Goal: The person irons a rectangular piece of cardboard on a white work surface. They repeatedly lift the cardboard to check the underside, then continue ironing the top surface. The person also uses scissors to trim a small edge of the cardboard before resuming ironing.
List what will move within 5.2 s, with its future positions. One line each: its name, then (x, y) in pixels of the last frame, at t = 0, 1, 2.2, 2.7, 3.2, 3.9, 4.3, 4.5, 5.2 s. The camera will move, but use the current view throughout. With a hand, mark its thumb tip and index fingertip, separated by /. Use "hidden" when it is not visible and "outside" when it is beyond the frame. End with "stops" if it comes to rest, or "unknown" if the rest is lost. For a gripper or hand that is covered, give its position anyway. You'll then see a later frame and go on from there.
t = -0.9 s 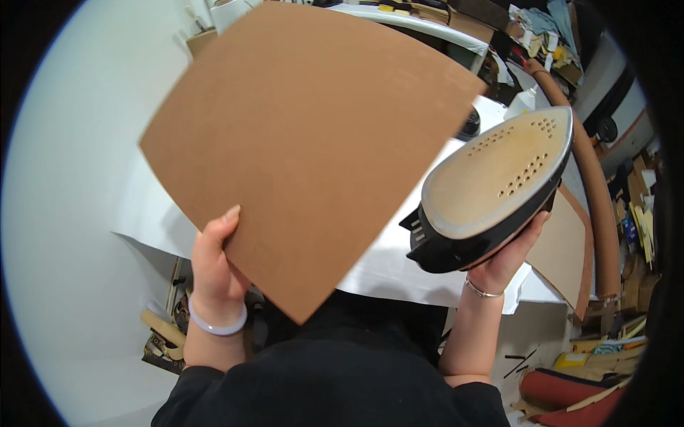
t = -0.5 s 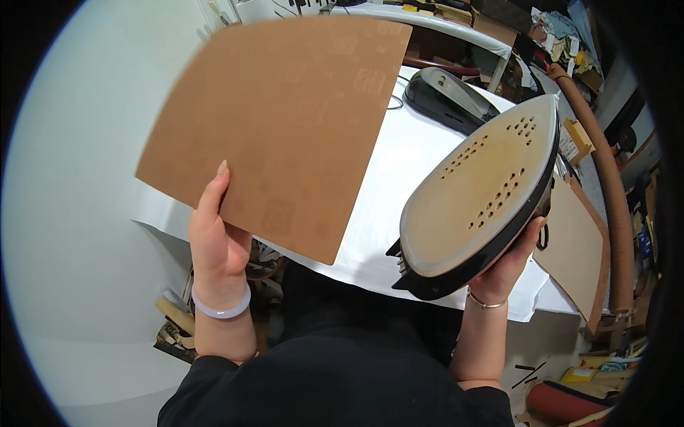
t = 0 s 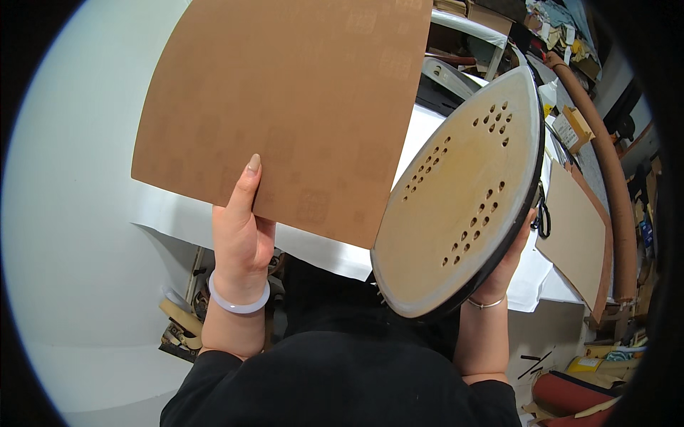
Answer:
brown and beige rectangular sheet: (294, 107) (382, 134) (298, 125) (287, 107) (393, 234) (391, 216) (367, 201) (349, 210) (347, 215)
black and copper cordless iron: (465, 197) (490, 204) (544, 192) (521, 187) (605, 215) (611, 212) (541, 170) (517, 188) (470, 186)
left hand: (243, 165)/(256, 144) (327, 185)/(341, 164) (204, 219)/(215, 182) (219, 200)/(227, 170) (306, 222)/(339, 220) (394, 243)/(412, 208) (368, 193)/(372, 159) (345, 206)/(364, 173) (336, 212)/(359, 178)
right hand: (534, 210)/(488, 177) (528, 213)/(489, 179) (590, 230)/(567, 193) (575, 206)/(548, 192) (634, 264)/(621, 250) (642, 261)/(633, 249) (580, 175)/(586, 159) (540, 168)/(549, 154) (471, 162)/(483, 149)

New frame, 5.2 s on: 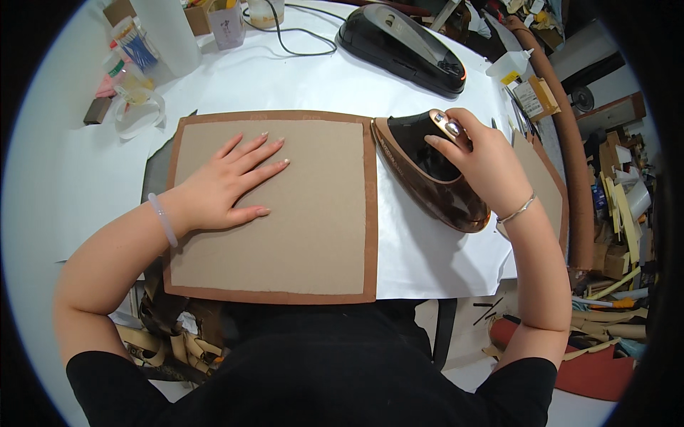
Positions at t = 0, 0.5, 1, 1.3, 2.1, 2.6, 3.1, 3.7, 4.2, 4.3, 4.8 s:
brown and beige rectangular sheet: (276, 203) (275, 208) (275, 208) (276, 198) (284, 178) stops
black and copper cordless iron: (430, 169) (385, 140) (373, 165) (414, 153) (401, 181) (385, 224) (352, 249) (398, 123) (334, 143) (349, 158) (527, 72)
left hand: (262, 210)/(286, 162) (261, 210)/(284, 162) (260, 202)/(278, 154) (267, 206)/(275, 159) (244, 189)/(246, 149) (242, 195)/(246, 157) (218, 189)/(226, 153) (231, 203)/(238, 162) (251, 236)/(233, 180) (261, 275)/(239, 210) (167, 292)/(185, 247)
right hand: (433, 141)/(447, 122) (383, 99)/(403, 89) (374, 111)/(402, 108) (417, 107)/(436, 92) (398, 139)/(424, 128) (401, 199)/(416, 171) (394, 266)/(388, 226) (397, 87)/(416, 78) (335, 122)/(344, 93) (358, 138)/(364, 104) (575, 101)/(583, 84)

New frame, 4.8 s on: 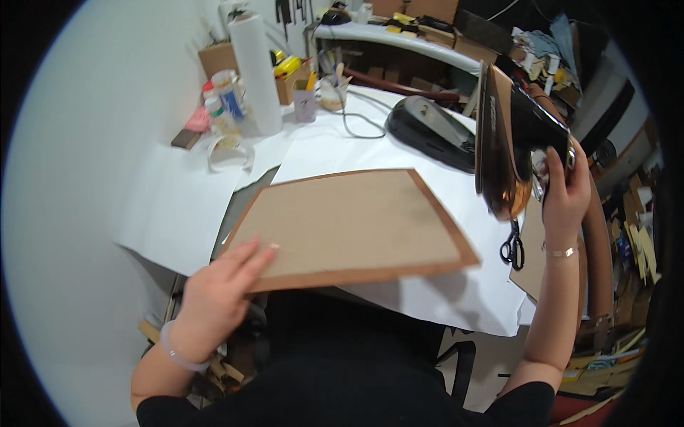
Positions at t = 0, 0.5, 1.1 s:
brown and beige rectangular sheet: (342, 226) (234, 138) (296, 161)
black and copper cordless iron: (513, 139) (446, 94) (450, 117)
left hand: (238, 282)/(270, 247) (189, 226)/(187, 206) (243, 234)/(248, 218)
right hand: (548, 150)/(557, 133) (456, 77)/(463, 66) (462, 94)/(466, 82)

